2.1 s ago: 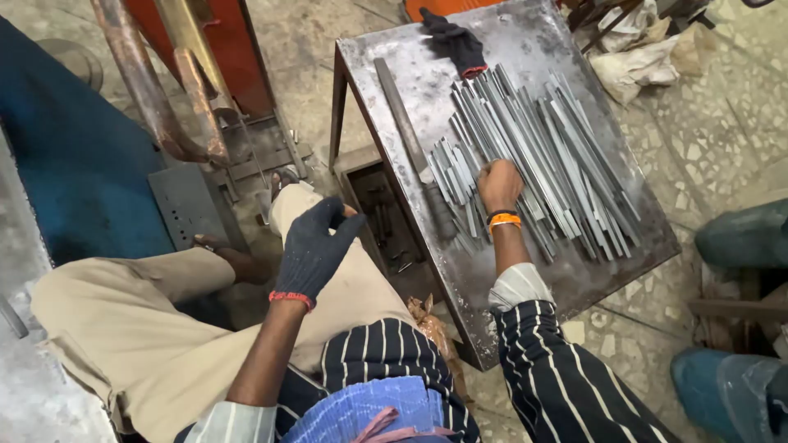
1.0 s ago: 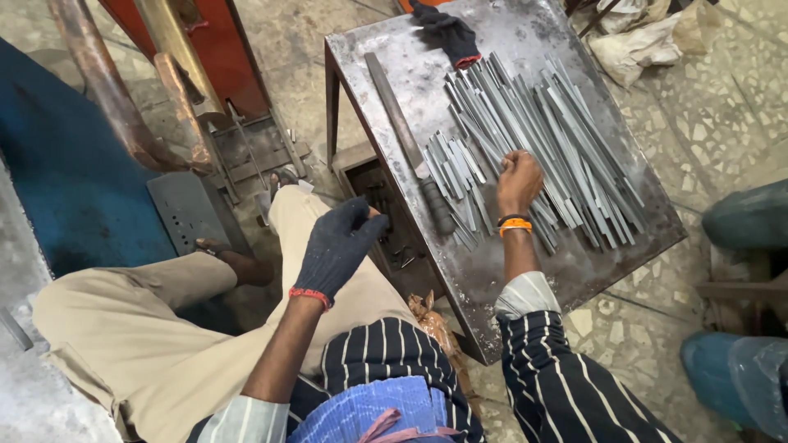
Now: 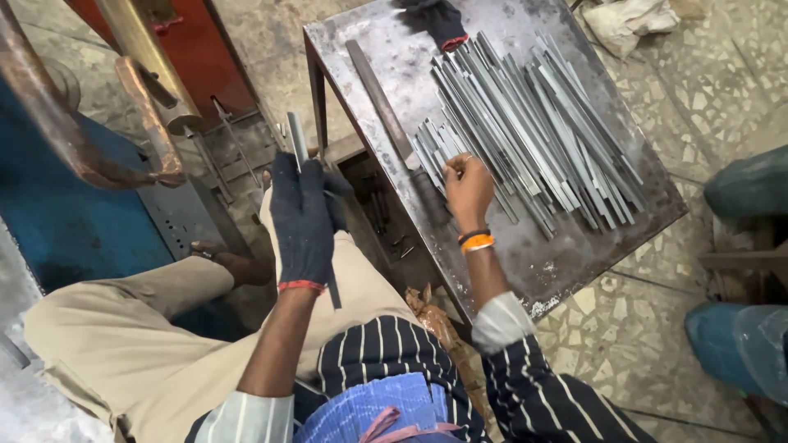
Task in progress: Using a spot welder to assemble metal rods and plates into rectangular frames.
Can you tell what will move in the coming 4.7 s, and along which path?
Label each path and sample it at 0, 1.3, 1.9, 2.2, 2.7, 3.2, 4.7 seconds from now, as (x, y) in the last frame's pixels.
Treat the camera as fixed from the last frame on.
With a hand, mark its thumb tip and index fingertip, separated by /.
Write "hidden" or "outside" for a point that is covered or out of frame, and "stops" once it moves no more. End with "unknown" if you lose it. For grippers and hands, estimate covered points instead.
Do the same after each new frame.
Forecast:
long steel angle strip: (315, 212) (105, 340) outside outside outside outside (458, 179)
short steel angle piece: (453, 175) (269, 239) (170, 246) (154, 232) (159, 243) (159, 242) hidden
left hand: (311, 162)/(320, 165) (195, 266)/(188, 244) (63, 283)/(58, 264) (51, 258)/(40, 244) (70, 271)/(63, 260) (68, 279)/(65, 261) (334, 234)/(327, 228)
right hand: (446, 162)/(450, 162) (262, 248)/(254, 213) (163, 260)/(149, 217) (143, 242)/(139, 203) (151, 252)/(135, 212) (159, 252)/(160, 172) (429, 172)/(437, 162)

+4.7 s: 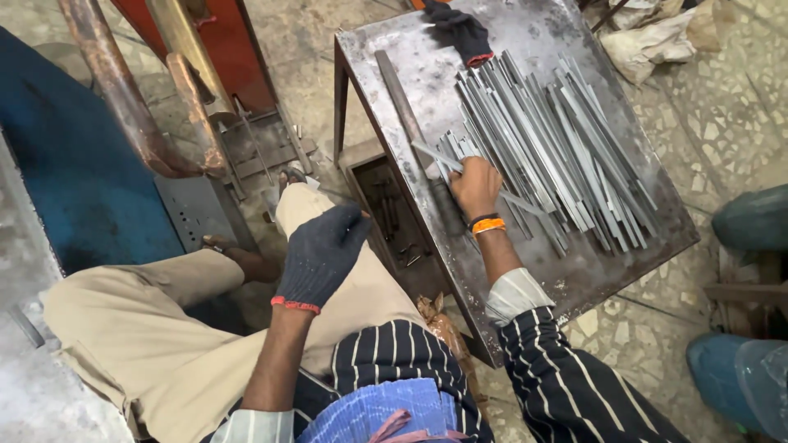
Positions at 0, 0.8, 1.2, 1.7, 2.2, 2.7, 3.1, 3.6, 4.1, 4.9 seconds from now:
long steel angle strip: (480, 182) (416, 207) (355, 200) (344, 178) (345, 169) (345, 172) (355, 178) (404, 208) (344, 227) (256, 261)
short steel angle piece: hidden hidden (469, 248) (479, 205) (480, 196) (475, 191) (485, 200) (490, 145) (449, 174) (394, 266)
short steel angle piece: hidden hidden (200, 240) (201, 222) (200, 218) (201, 238) (233, 246) (284, 230) (227, 228) (121, 198)
left hand: (367, 223)/(360, 217) (359, 198)/(349, 182) (210, 243)/(183, 211) (208, 224)/(180, 195) (204, 214)/(179, 191) (203, 219)/(191, 205) (169, 242)/(189, 218) (367, 229)/(386, 231) (320, 217)/(342, 214) (227, 236)/(245, 225)
right hand: (453, 174)/(461, 165) (385, 195)/(397, 186) (317, 198)/(317, 177) (277, 194)/(270, 162) (276, 186)/(280, 164) (284, 189)/(289, 172) (302, 199)/(304, 178) (447, 183)/(413, 189) (418, 228)/(416, 232) (506, 141)/(512, 137)

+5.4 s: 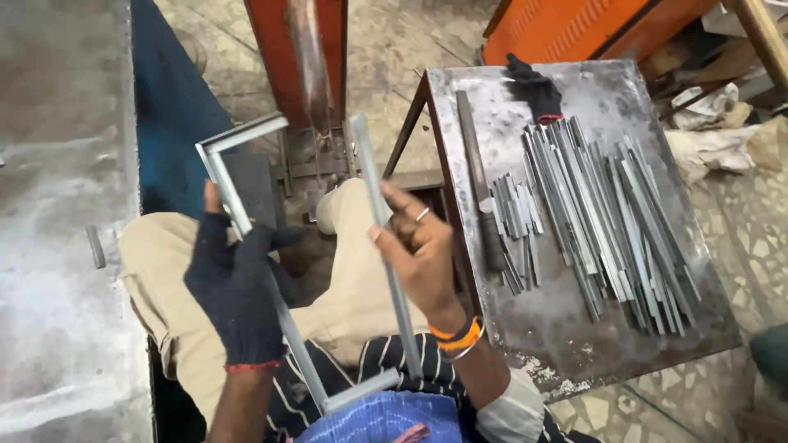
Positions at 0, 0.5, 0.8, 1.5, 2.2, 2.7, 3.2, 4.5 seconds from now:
long steel angle strip: (267, 281) (287, 284) (290, 284) (393, 246) (439, 200) (445, 201) (442, 203) (434, 215)
short steel angle piece: (362, 391) (362, 405) (363, 409) (304, 178) (327, 180) (328, 179) (329, 176) (329, 182)
short steel angle piece: (244, 133) (283, 142) (286, 142) (413, 145) (557, 148) (562, 150) (556, 155) (554, 178)
long steel angle strip: (387, 246) (365, 263) (365, 264) (419, 184) (444, 128) (448, 130) (446, 132) (448, 146)
left hand: (260, 232)/(211, 183) (286, 239)/(250, 185) (288, 238)/(251, 185) (357, 266)/(313, 221) (338, 168)/(321, 143) (335, 164)/(327, 155) (340, 168)/(311, 134) (332, 165)/(326, 141)
right hand: (379, 229)/(386, 183) (350, 242)/(356, 190) (350, 241)/(356, 190) (402, 203)/(392, 156) (364, 148)/(343, 130) (366, 150)/(345, 133) (364, 150)/(343, 133) (372, 153)/(352, 133)

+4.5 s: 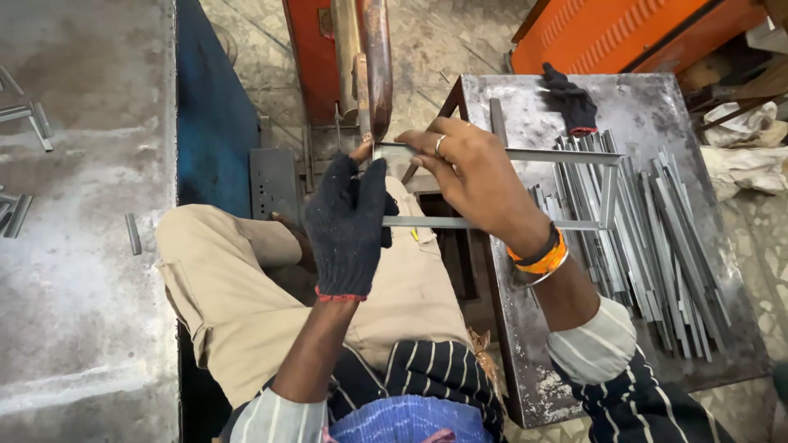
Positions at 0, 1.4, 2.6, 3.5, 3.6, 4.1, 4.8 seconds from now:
long steel angle strip: (480, 223) (482, 216) (445, 257) (273, 286) (266, 284) (257, 295) (258, 291)
short steel angle piece: (376, 185) (377, 183) (333, 220) (413, 224) (407, 222) (398, 226) (396, 227)
short steel angle piece: (609, 192) (607, 181) (572, 224) (114, 270) (107, 268) (93, 282) (96, 282)
long steel angle strip: (499, 154) (488, 139) (458, 187) (263, 205) (256, 203) (240, 209) (238, 216)
left hand: (380, 168)/(373, 143) (378, 163)/(311, 115) (389, 208)/(382, 215) (329, 194)/(331, 170) (299, 188)/(303, 170) (290, 188)/(280, 171) (226, 176)/(275, 220)
right hand: (420, 157)/(402, 137) (415, 153)/(396, 133) (377, 189)/(355, 166) (403, 215)/(418, 172) (396, 214)/(411, 172) (388, 225)/(404, 167) (382, 215)/(386, 183)

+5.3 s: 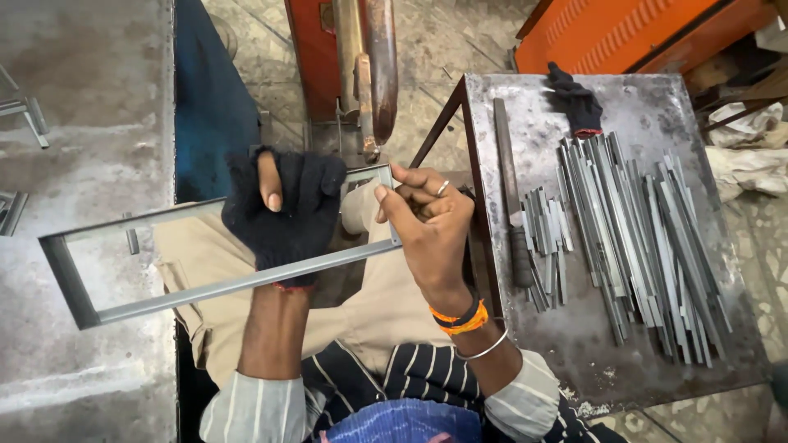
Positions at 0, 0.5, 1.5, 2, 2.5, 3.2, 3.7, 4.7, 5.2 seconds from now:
long steel angle strip: (246, 282) (232, 268) (230, 253) (118, 277) hidden hidden hidden hidden hidden
short steel angle piece: (392, 207) (385, 201) (387, 173) hidden hidden hidden hidden hidden hidden
short steel angle piece: (69, 281) (53, 259) (49, 248) hidden hidden hidden hidden hidden hidden
long steel angle strip: (219, 206) (204, 189) (186, 177) (57, 192) (58, 233) (60, 287) stops
flat file with black handle: (510, 192) (510, 192) (510, 192) (510, 192) (510, 192) (526, 190) (528, 197) (421, 194) (418, 181)
left hand: (230, 155)/(269, 207) (231, 132)/(264, 191) (230, 111)/(268, 166) (153, 177)/(176, 204) unknown
right hand: (382, 191)/(389, 176) (376, 187)/(384, 169) (392, 177)/(394, 149) (321, 248)/(321, 236) (440, 236)/(440, 232) (512, 227)/(527, 215) (510, 212)/(510, 207) (397, 236)/(369, 231) (393, 211)/(373, 236)

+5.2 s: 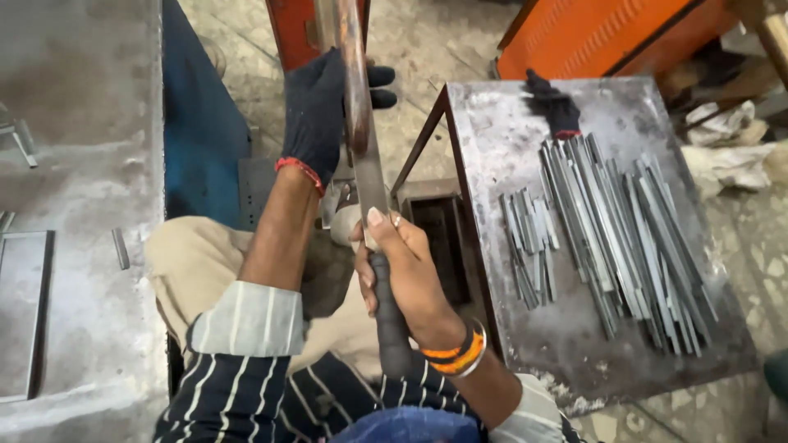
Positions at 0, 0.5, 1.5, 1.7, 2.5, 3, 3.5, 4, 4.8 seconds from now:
flat file with black handle: (371, 191) (368, 204) (372, 215) (360, 175) (363, 162) (475, 208) (472, 188) (479, 156) (505, 145)
left hand: (342, 60)/(370, 68) (345, 65)/(371, 80) (345, 70)/(371, 86) (339, 37)/(364, 52) (333, 31)/(352, 36) (346, 175)/(353, 183) (417, 198)/(420, 208) (417, 196)/(422, 208) (450, 213)/(453, 224)
right hand: (371, 223)/(353, 248) (373, 226)/(356, 255) (380, 238)/(364, 271) (369, 199)/(350, 232) (368, 195)/(352, 231) (456, 237)/(455, 248) (430, 214)/(427, 204) (429, 169)/(418, 179) (552, 228)/(554, 228)

